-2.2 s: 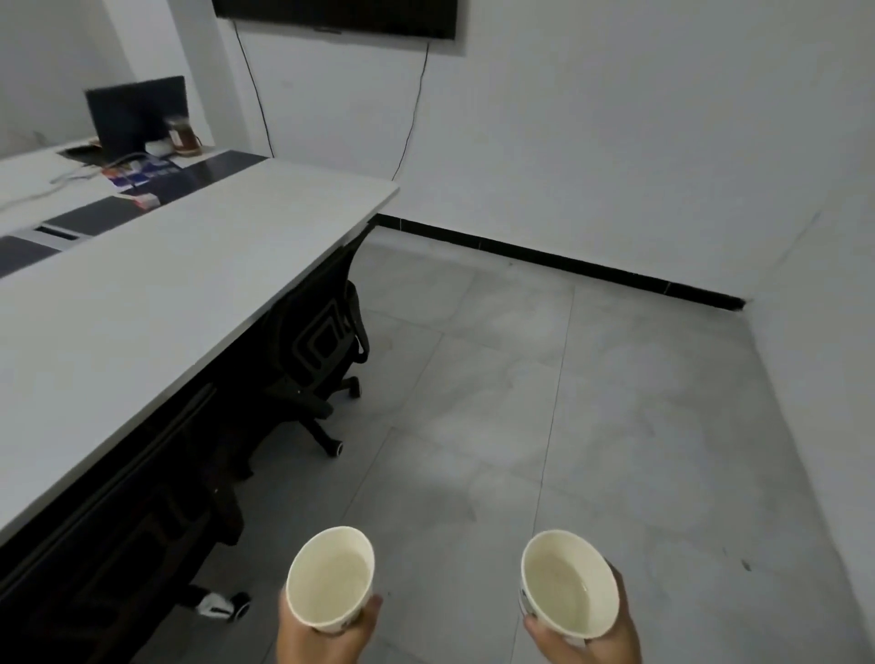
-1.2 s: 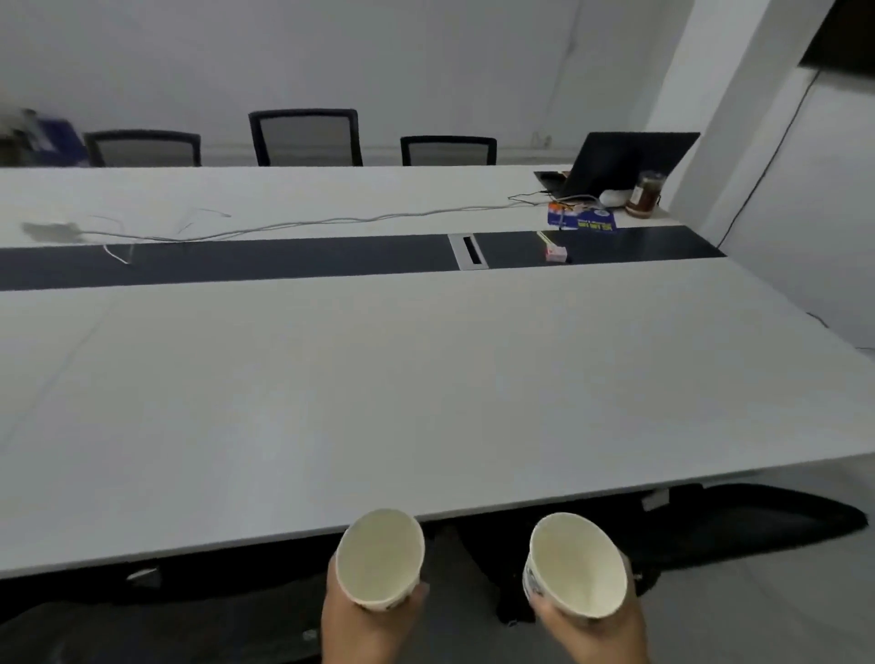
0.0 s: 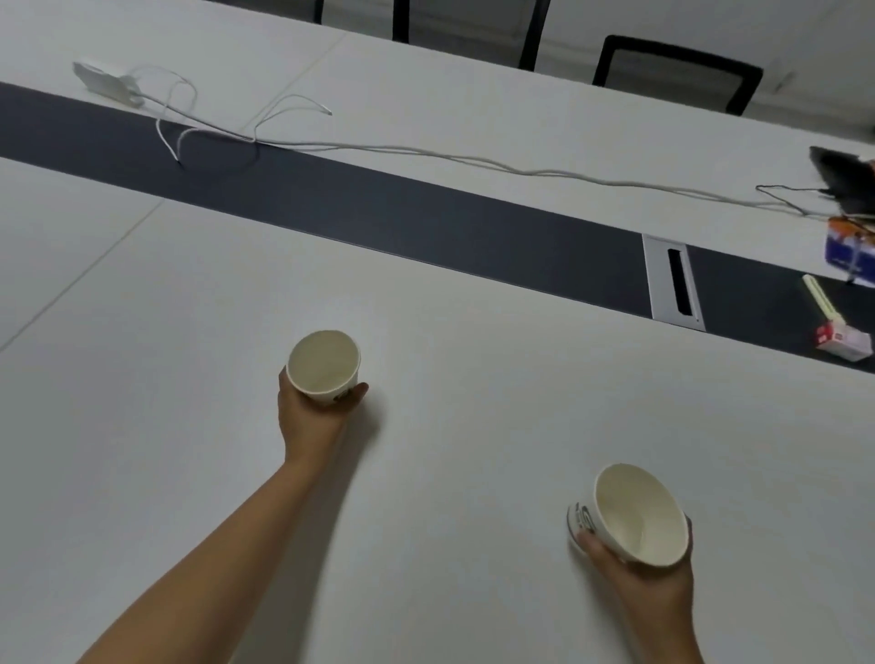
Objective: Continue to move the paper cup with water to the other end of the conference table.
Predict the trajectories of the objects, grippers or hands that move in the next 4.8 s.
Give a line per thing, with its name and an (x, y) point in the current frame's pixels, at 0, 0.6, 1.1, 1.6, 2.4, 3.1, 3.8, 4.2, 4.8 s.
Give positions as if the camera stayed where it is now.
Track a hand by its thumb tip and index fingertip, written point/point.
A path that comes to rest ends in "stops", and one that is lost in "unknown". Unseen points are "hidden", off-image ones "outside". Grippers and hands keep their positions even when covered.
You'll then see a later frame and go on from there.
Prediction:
white paper cup: (632, 516) (776, 515) outside outside outside hidden hidden hidden hidden
left hand: (365, 391)/(311, 364) (492, 513)/(482, 480) (547, 503)/(529, 454) (539, 502)/(525, 454) (426, 620)/(429, 585) outside unknown
right hand: (582, 541)/(640, 506) (689, 519)/(762, 502) (796, 476)/(870, 478) (807, 475)/outside (623, 622)/(651, 579) outside outside outside outside

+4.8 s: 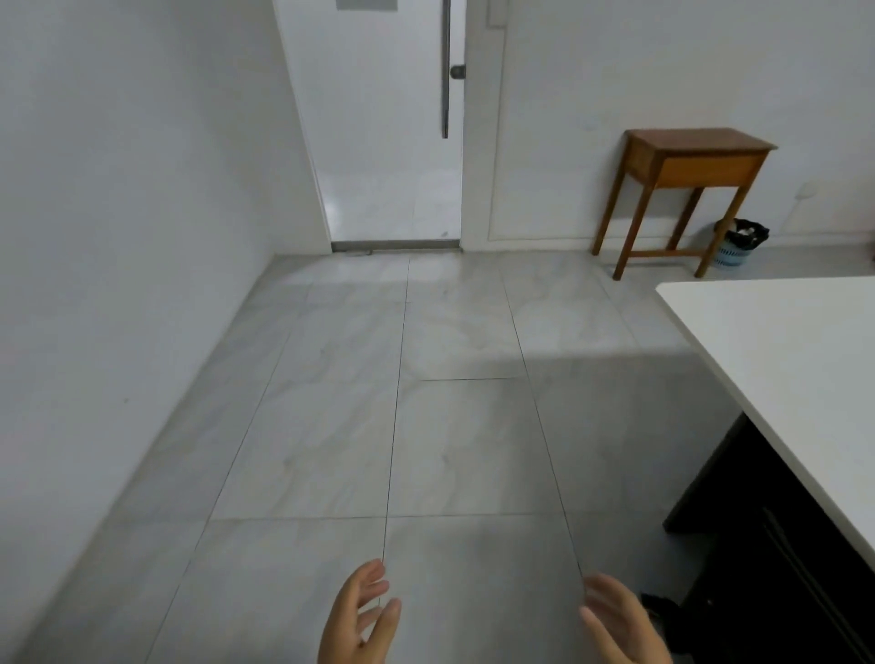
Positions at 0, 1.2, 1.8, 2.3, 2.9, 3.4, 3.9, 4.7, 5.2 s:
left hand: (397, 612)/(383, 572) (511, 290)/(511, 278) (598, 246)/(601, 237) (704, 252)/(717, 244) unknown
right hand: (594, 600)/(603, 563) (597, 302)/(606, 291) (669, 264)/(684, 255) (748, 285)/(772, 277) outside outside outside outside unknown

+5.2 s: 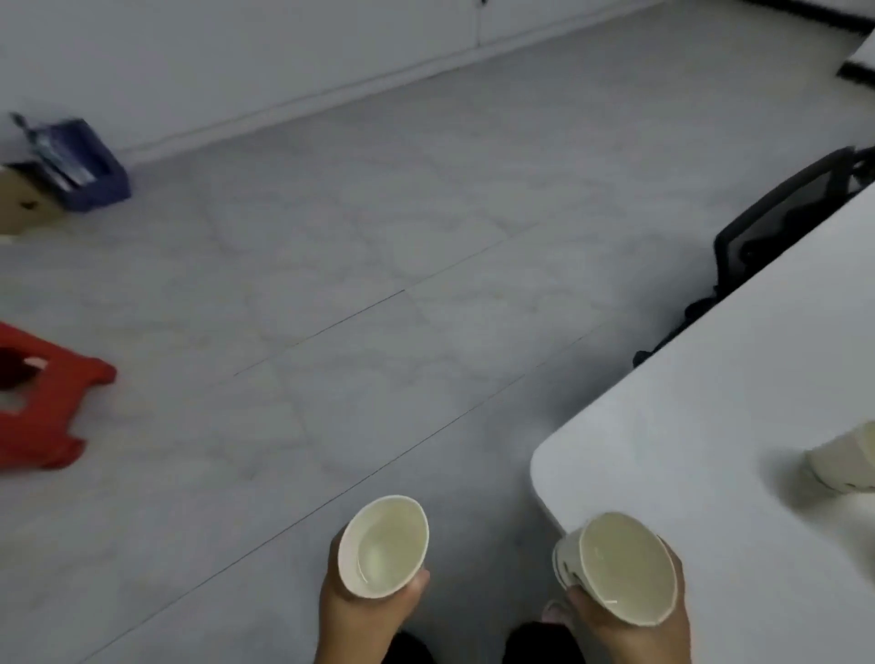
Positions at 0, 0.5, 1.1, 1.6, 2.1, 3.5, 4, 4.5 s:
white paper cup: (384, 548) (229, 446) (311, 199) (448, 97) (635, 73) outside outside outside
white paper cup: (679, 525) (367, 402) (431, 205) (528, 126) (690, 108) outside outside outside
left hand: (427, 577)/(376, 528) (311, 495)/(263, 463) (346, 268)/(319, 244) (448, 174)/(451, 144) (611, 153)/(626, 129) outside outside outside

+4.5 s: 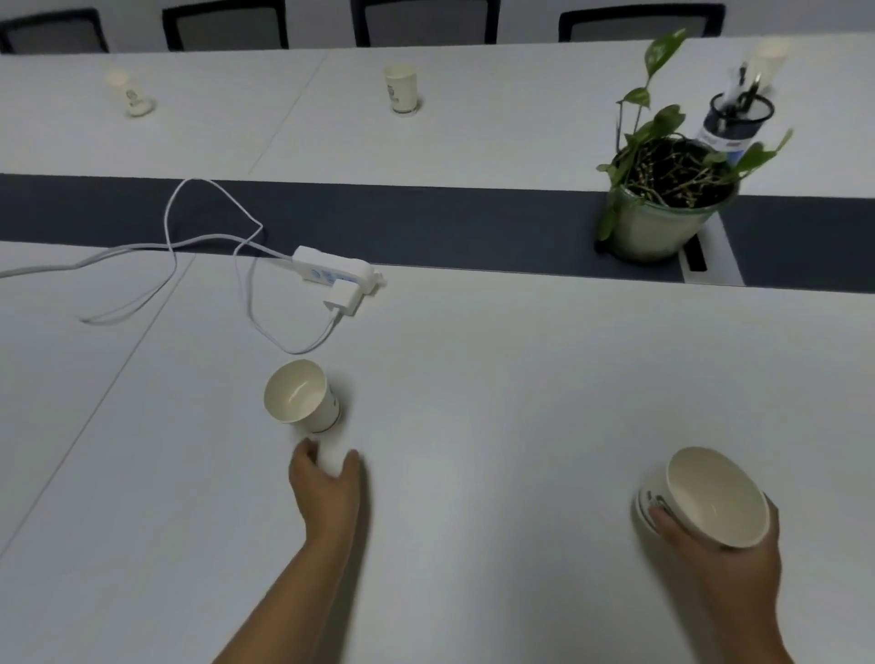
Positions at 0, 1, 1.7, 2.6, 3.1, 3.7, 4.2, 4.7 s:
white paper cup: (706, 500) (863, 448) (834, 440) stops
left hand: (353, 453)/(311, 442) (503, 493)/(483, 455) (509, 511)/(504, 482) outside outside outside outside outside
right hand: (650, 515)/(723, 484) (778, 447)/(862, 437) (746, 524)/(840, 521) outside unknown

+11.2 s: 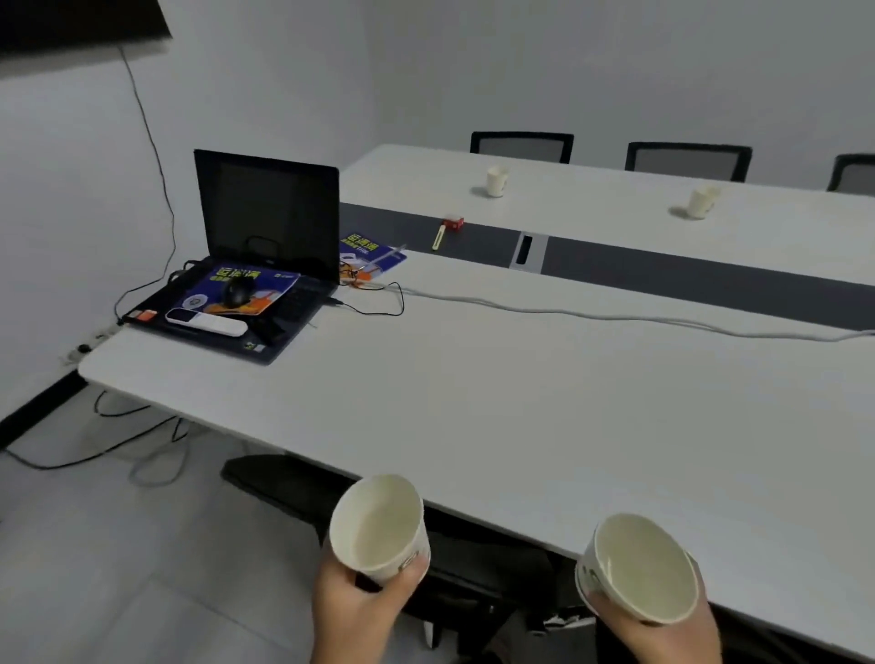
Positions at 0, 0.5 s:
white paper cup: (380, 527) (427, 370)
white paper cup: (637, 571) (603, 446)
left hand: (431, 574)/(379, 519) (450, 393)/(419, 364)
right hand: (570, 442)/(613, 400) (561, 462)/(610, 430)

